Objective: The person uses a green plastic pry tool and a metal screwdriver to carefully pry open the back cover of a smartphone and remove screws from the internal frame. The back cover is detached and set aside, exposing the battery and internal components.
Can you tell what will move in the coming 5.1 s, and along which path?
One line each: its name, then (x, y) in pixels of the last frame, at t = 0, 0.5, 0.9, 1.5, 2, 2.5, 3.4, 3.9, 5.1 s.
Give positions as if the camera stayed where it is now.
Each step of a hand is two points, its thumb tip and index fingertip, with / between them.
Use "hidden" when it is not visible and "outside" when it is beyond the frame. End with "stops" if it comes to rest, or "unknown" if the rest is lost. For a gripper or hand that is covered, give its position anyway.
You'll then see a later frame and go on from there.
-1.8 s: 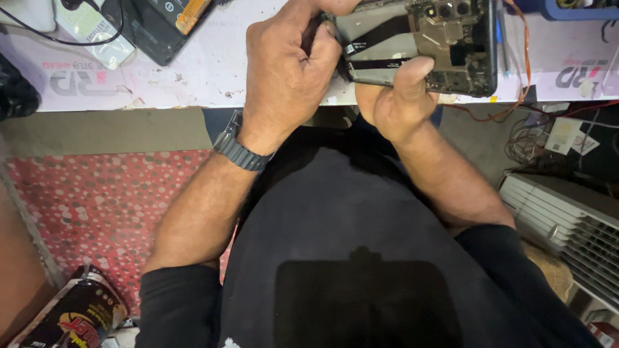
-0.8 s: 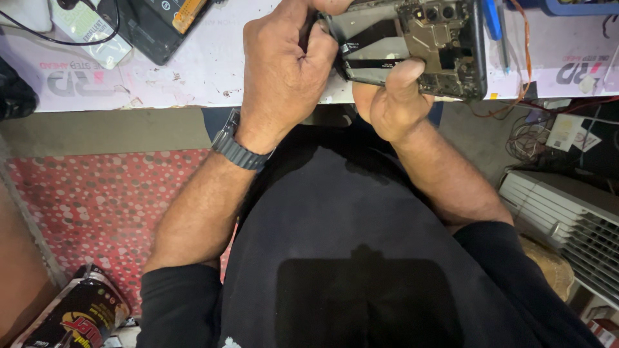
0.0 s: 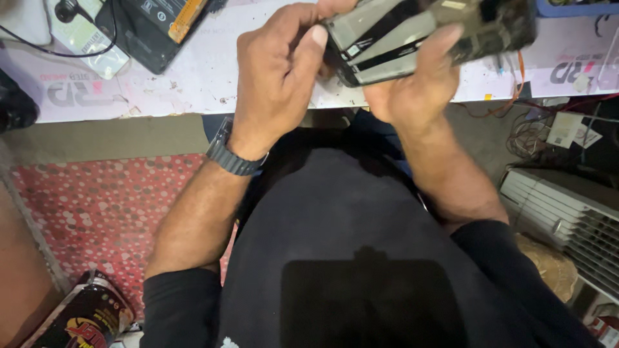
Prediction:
opened smartphone frame: (426, 34) (412, 22) (403, 24) (405, 29) (415, 26) (424, 26) (414, 18) (402, 21) (402, 27)
left hand: (317, 30)/(328, 19) (312, 46)/(325, 33) (316, 52)/(324, 41) (315, 52)/(323, 42) (315, 54)/(327, 45) (315, 56)/(330, 42) (311, 77)/(315, 53) (295, 72)/(296, 39) (293, 68)/(300, 36)
right hand: (456, 37)/(369, 22) outside/(392, 3) outside/(396, 0) outside/(395, 2) (513, 1)/(403, 2) (518, 14)/outside (492, 14)/outside (477, 24)/outside (472, 34)/outside

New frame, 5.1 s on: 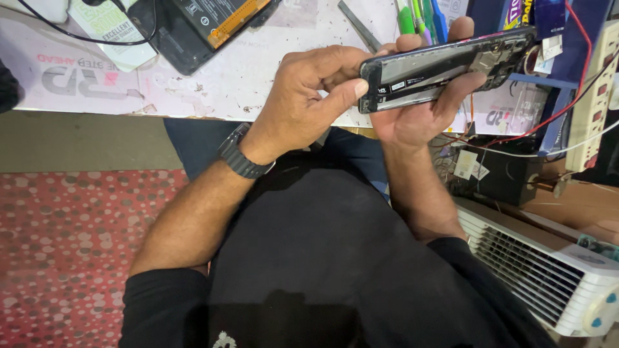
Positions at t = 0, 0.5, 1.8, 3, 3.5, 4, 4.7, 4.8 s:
opened smartphone frame: (445, 70) (445, 75) (405, 98) (415, 83) (410, 78) (404, 79) (398, 89) (397, 89)
left hand: (361, 87)/(375, 64) (366, 99)/(376, 73) (367, 60)/(372, 19) (391, 46)/(396, 1) (383, 40)/outside (378, 36)/outside (366, 45)/outside (365, 46)/outside
right hand: (479, 81)/(462, 25) (477, 84)/(453, 34) (442, 94)/(381, 73) (432, 104)/(371, 51) (433, 98)/(366, 66) (427, 91)/(364, 62) (421, 97)/(360, 69) (419, 96)/(360, 69)

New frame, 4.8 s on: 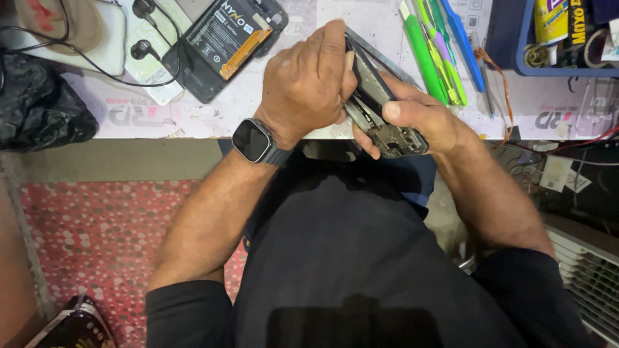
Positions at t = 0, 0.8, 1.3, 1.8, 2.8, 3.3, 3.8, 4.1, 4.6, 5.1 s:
opened smartphone frame: (379, 103) (382, 101) (377, 93) (367, 99) (359, 101) (356, 93) (355, 96) (353, 93) (319, 87) (321, 97)
left hand: (345, 63)/(335, 18) (341, 62)/(353, 46) (336, 61)/(348, 42) (324, 65)/(341, 47) (318, 65)/(341, 48) (321, 53)/(331, 44) (328, 50)/(329, 55) (330, 72)/(330, 49) (310, 48)/(305, 50) (317, 56)/(310, 49)
right hand: (393, 110)/(345, 85) (425, 97)/(347, 112) (418, 103)/(347, 109) (410, 98)/(340, 112) (412, 104)/(338, 106) (403, 102)/(330, 89) (395, 110)/(332, 105) (393, 111)/(334, 95) (466, 59)/(474, 48) (446, 55)/(454, 55)

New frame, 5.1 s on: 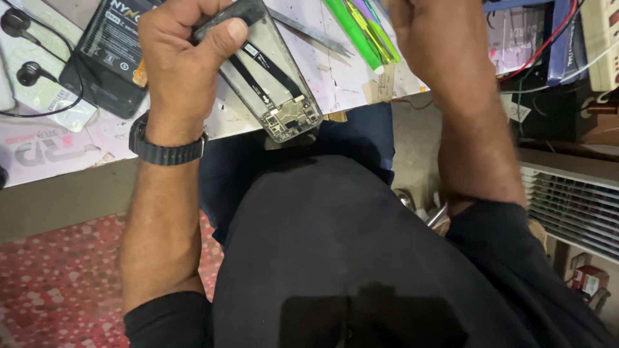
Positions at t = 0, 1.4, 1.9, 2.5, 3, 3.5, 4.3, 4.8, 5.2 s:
opened smartphone frame: (261, 72) (266, 64) (280, 60) (283, 52) (282, 48) (283, 51) (282, 56) stops
long metal tweezers: (300, 28) outside (411, 18) (408, 21) (403, 16) (404, 20) (397, 13) outside outside
left hand: (244, 27)/(236, 23) (290, 18)/(276, 12) (312, 25)/(296, 12) (314, 16)/(299, 8) (311, 9)/(297, 5) (312, 9)/(299, 6) (313, 11)/(300, 10) (310, 11)/(297, 8) (311, 16)/(298, 13)
right hand: (377, 5)/(384, 4) (349, 11)/outside (363, 39)/(376, 8) (357, 30)/(373, 2) (351, 31)/outside (352, 30)/(370, 2) (353, 16)/outside (357, 10)/outside (357, 7)/outside

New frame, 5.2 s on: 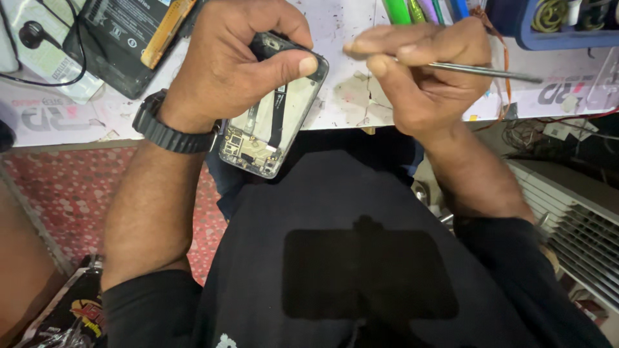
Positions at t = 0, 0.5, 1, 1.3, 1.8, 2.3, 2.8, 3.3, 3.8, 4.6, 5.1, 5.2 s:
opened smartphone frame: (272, 106) (269, 112) (299, 132) (306, 118) (257, 144) (260, 144) (258, 156) (254, 165) (244, 176) (238, 165) (237, 160) (235, 160)
long metal tweezers: (443, 66) (477, 58) (395, 96) (389, 108) (440, 242) (418, 234) (407, 236) (405, 248) (404, 252) (388, 231) (390, 223) (391, 222)
left hand: (315, 64)/(303, 55) (315, 69)/(301, 54) (322, 133)/(303, 47) (318, 155)/(288, 83) (274, 151)/(283, 123) (268, 150)/(288, 123) (269, 146)/(285, 135) (271, 150)/(280, 149) (277, 162)/(267, 166) (272, 156)/(271, 154) (267, 156)/(265, 145) (265, 154)/(263, 144)
right hand: (371, 62)/(398, 54) (395, 69)/(410, 54) (329, 130)/(362, 134) (325, 136)/(355, 135) (419, 224)/(398, 202) (375, 202)/(394, 203) (368, 205)/(381, 207) (372, 217)/(394, 214) (360, 228)/(388, 214) (350, 198)/(367, 201) (351, 193)/(376, 194) (353, 191)/(377, 191)

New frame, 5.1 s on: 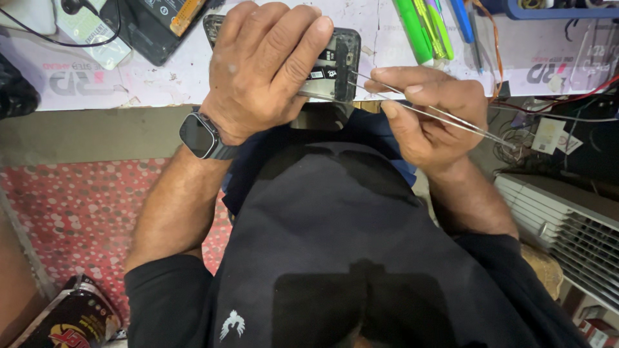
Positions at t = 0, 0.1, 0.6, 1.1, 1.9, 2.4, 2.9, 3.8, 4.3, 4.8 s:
opened smartphone frame: (282, 59) (281, 59) (281, 61) (284, 63) (287, 68) (264, 29) (274, 56) (293, 78) (308, 87) (315, 80)
long metal tweezers: (435, 111) (436, 111) (442, 93) (443, 94) (463, 90) (404, 53) (355, 22) stops
green plastic cutter / pry tool: (412, 25) (412, 25) (412, 25) (412, 25) (412, 25) (412, 25) (412, 25) (465, 43) (452, 93) (447, 79)
left hand: (306, 71)/(320, 20) (304, 68)/(318, 20) (299, 67)/(320, 24) (306, 69)/(322, 26) (310, 69)/(324, 29) (294, 64)/outside (272, 16)/(275, 16) (285, 42)/(307, 2) (323, 55)/(319, 52) (323, 56)/(321, 48)
right hand: (390, 100)/(420, 85) (391, 98)/(421, 84) (400, 81)/(429, 69) (401, 79)/(428, 69) (413, 80)/(432, 62) (402, 74)/(429, 5) (418, 57)/(423, 45) (424, 68)/(421, 27) (403, 84)/(414, 64) (398, 74)/(407, 58)

